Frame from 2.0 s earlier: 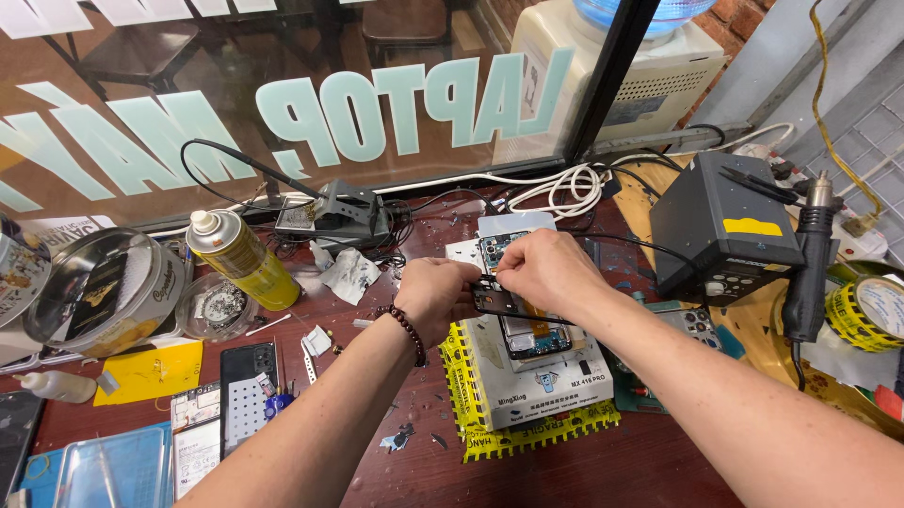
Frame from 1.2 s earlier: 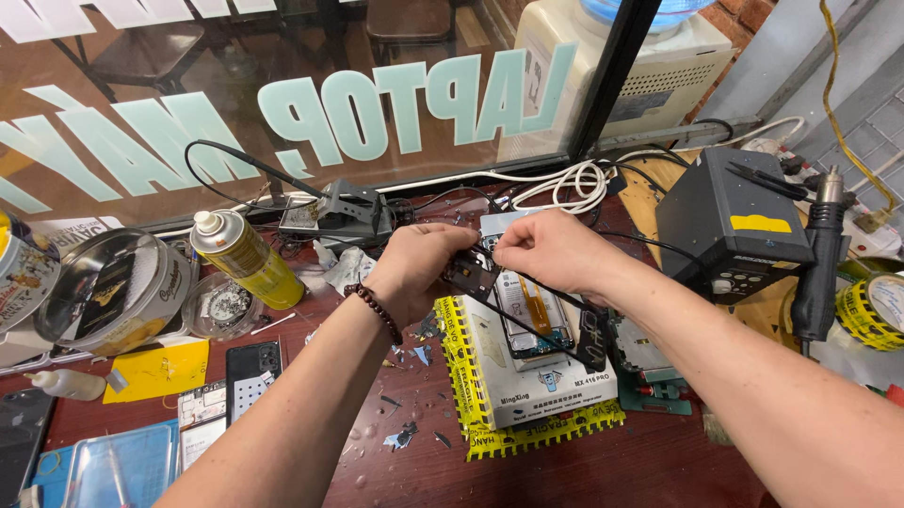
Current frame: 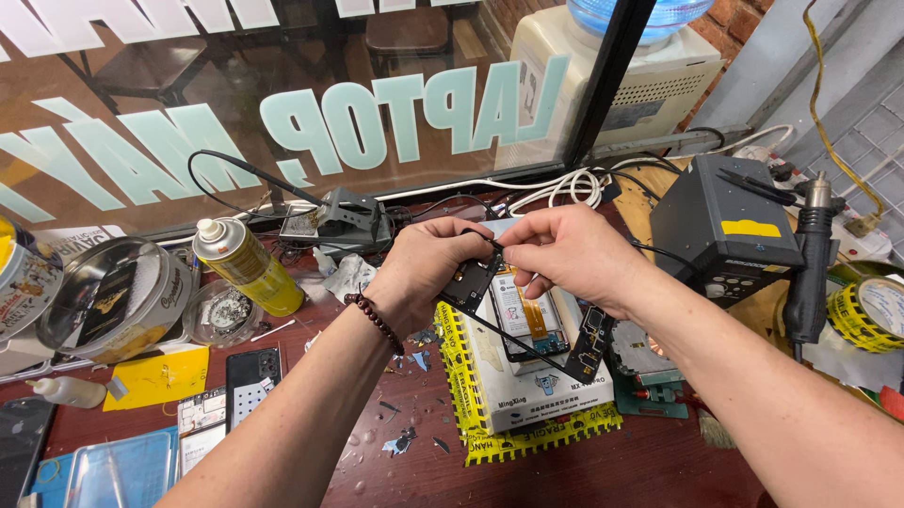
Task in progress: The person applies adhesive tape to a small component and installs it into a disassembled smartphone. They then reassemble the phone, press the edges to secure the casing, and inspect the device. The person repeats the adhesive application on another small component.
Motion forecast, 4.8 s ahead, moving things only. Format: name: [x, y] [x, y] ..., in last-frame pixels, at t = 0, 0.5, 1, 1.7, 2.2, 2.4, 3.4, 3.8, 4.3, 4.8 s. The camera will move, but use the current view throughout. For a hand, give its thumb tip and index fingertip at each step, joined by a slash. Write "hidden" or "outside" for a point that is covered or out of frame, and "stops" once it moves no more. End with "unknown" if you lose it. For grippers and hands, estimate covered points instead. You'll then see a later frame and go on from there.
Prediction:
left hand: [490, 247]/[491, 238] [489, 242]/[492, 233] [489, 249]/[492, 239] [493, 255]/[494, 249] [487, 254]/[490, 252] [484, 253]/[487, 251] [486, 268]/[493, 255] [493, 282]/[496, 265] [491, 269]/[491, 254] [481, 254]/[488, 253]
right hand: [508, 255]/[501, 252] [514, 250]/[511, 248] [504, 250]/[506, 258] [508, 262]/[510, 258] [502, 252]/[505, 252] [500, 254]/[504, 252] [503, 271]/[485, 259] [509, 282]/[496, 272] [503, 247]/[504, 241] [493, 252]/[492, 247]

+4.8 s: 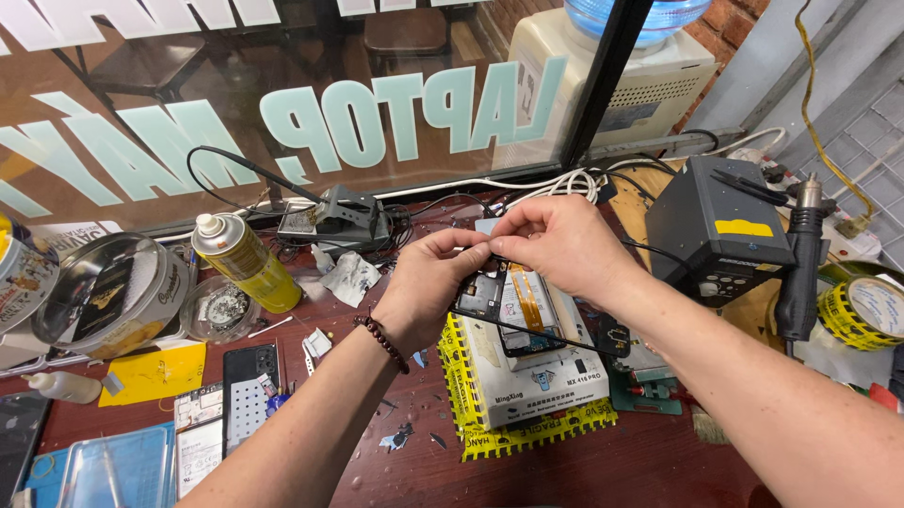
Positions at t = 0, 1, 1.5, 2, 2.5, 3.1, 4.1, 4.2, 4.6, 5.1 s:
black phone midframe: [540, 305] [518, 302] [516, 303] [515, 304] [510, 307] [521, 314] [517, 327] stops
left hand: [484, 246]/[491, 245] [471, 254]/[477, 256] [463, 238]/[478, 257] [458, 241]/[477, 261] [476, 264]/[487, 255] [480, 269]/[485, 260] stops
right hand: [496, 243]/[495, 239] [506, 260]/[512, 256] [501, 263]/[507, 259] [499, 265]/[504, 265] [491, 259]/[497, 254] [494, 264]/[498, 256] [497, 277]/[502, 276] stops

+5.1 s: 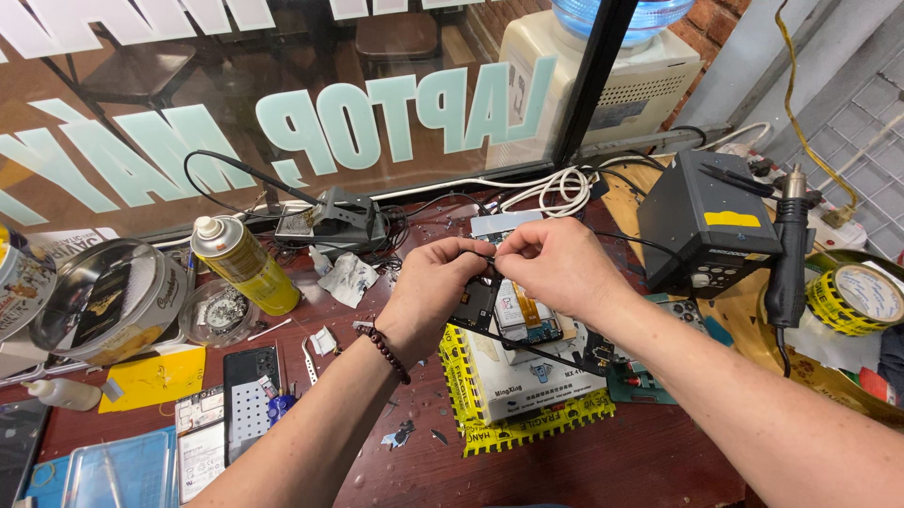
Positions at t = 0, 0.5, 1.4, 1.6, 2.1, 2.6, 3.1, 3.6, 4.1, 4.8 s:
black phone midframe: [527, 317] [525, 320] [527, 320] [529, 321] [519, 311] [518, 291] [516, 304] [521, 273] [525, 250] [484, 284]
left hand: [482, 262]/[493, 255] [487, 264]/[493, 258] [487, 271]/[491, 267] [488, 274]/[492, 271] [486, 257]/[487, 256] [467, 249]/[472, 248] [469, 256]/[470, 256] [423, 220]/[456, 231] [505, 262]/[511, 266] [496, 268]/[503, 276]
right hand: [503, 264]/[503, 262] [503, 270]/[500, 267] [510, 272]/[512, 267] [504, 273]/[504, 271] [501, 254]/[505, 253] [528, 263]/[525, 259] [527, 271]/[523, 268] [542, 270]/[535, 274] [534, 276]/[530, 283] [502, 288]/[495, 293]

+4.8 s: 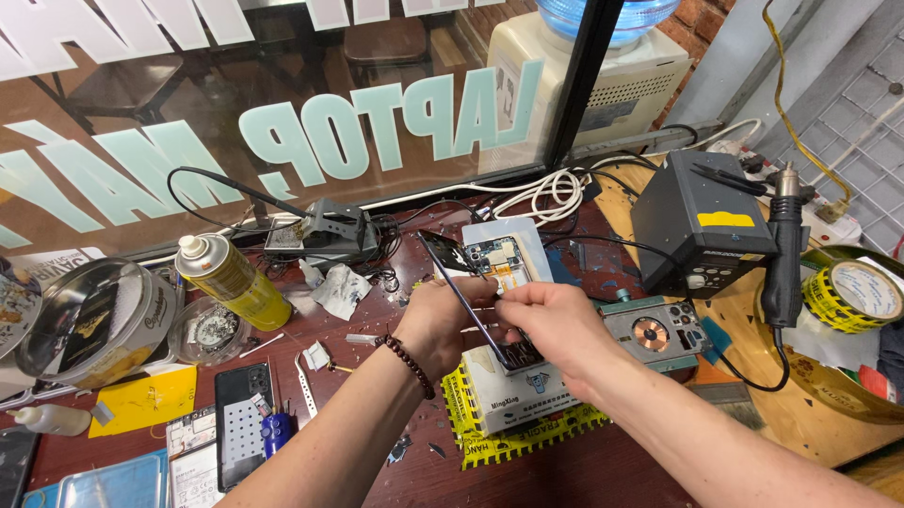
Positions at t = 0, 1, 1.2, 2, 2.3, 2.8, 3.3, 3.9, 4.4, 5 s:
black phone midframe: [477, 301] [505, 290] [506, 289] stops
left hand: [490, 283]/[497, 292] [475, 288]/[472, 294] [480, 284]/[472, 287] [483, 281]/[469, 259] [484, 280]/[467, 256] [489, 279]/[470, 230] [485, 264]/[476, 230] [480, 266]/[473, 231] [490, 278]/[473, 239] [506, 348]/[470, 234]
right hand: [497, 305]/[489, 309] [512, 281]/[517, 246] [521, 281]/[523, 251] [528, 284]/[530, 254] [528, 283]/[530, 250] [519, 249]/[505, 221] [523, 244]/[509, 217] [518, 244]/[507, 220] [527, 300]/[531, 258] [533, 337]/[543, 269]

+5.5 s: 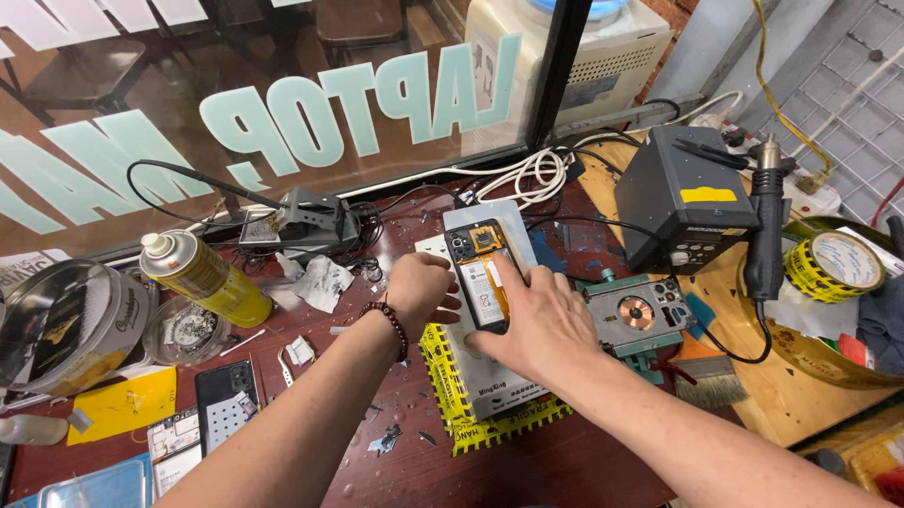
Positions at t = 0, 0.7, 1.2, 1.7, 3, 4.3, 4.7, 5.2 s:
black phone midframe: [486, 279] [505, 258] [537, 242] [491, 204] [478, 247] [460, 242] stops
smartphone with exposed battery: [486, 282] [507, 258] [534, 248] [494, 234] [484, 266] stops
left hand: [451, 278]/[452, 268] [465, 311]/[455, 286] [475, 218]/[482, 178] [455, 225]/[456, 186] [450, 253]/[451, 243] stops
right hand: [477, 345]/[504, 251] [507, 293]/[512, 248] [603, 256]/[522, 244] [507, 220]/[501, 205] [494, 260]/[492, 223] [488, 256]/[461, 232] [485, 258]/[467, 231] [486, 258]/[475, 238]

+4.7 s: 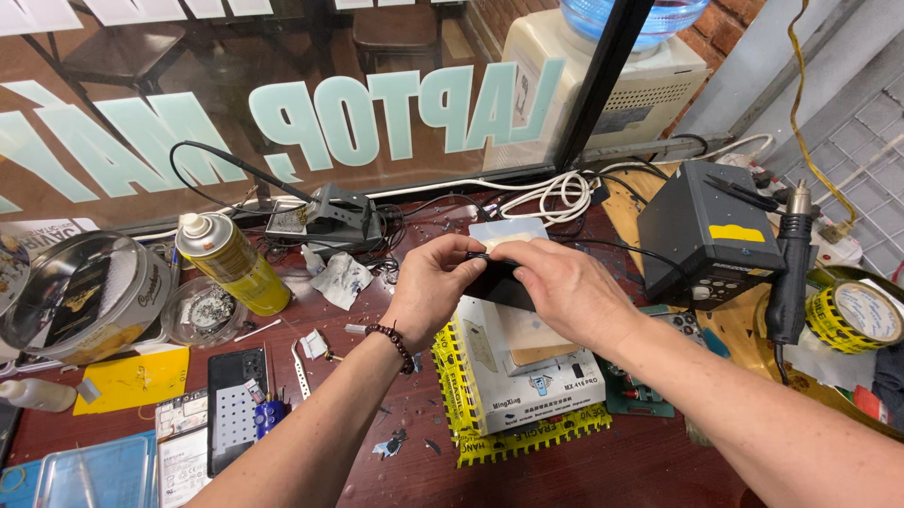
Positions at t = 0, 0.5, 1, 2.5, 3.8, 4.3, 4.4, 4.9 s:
black phone midframe: [489, 258] [494, 261] [488, 259] hidden [525, 197] [547, 203] [534, 212] [556, 268]
smartphone with exposed battery: [504, 284] [508, 285] [504, 285] [528, 214] [549, 208] [557, 214] [550, 228] [555, 279]
left hand: [483, 263]/[485, 254] [483, 264]/[486, 256] [480, 265]/[484, 258] [493, 198]/[495, 193] [532, 202]/[527, 188] [544, 227]/[541, 201] [538, 231]/[536, 207] [542, 280]/[539, 266]
right hand: [519, 276]/[503, 247] [520, 276]/[511, 255] [515, 280]/[496, 255] [572, 204]/[573, 180] [551, 242]/[536, 217] [553, 250]/[538, 233] [546, 264]/[536, 247] [566, 277]/[563, 259]

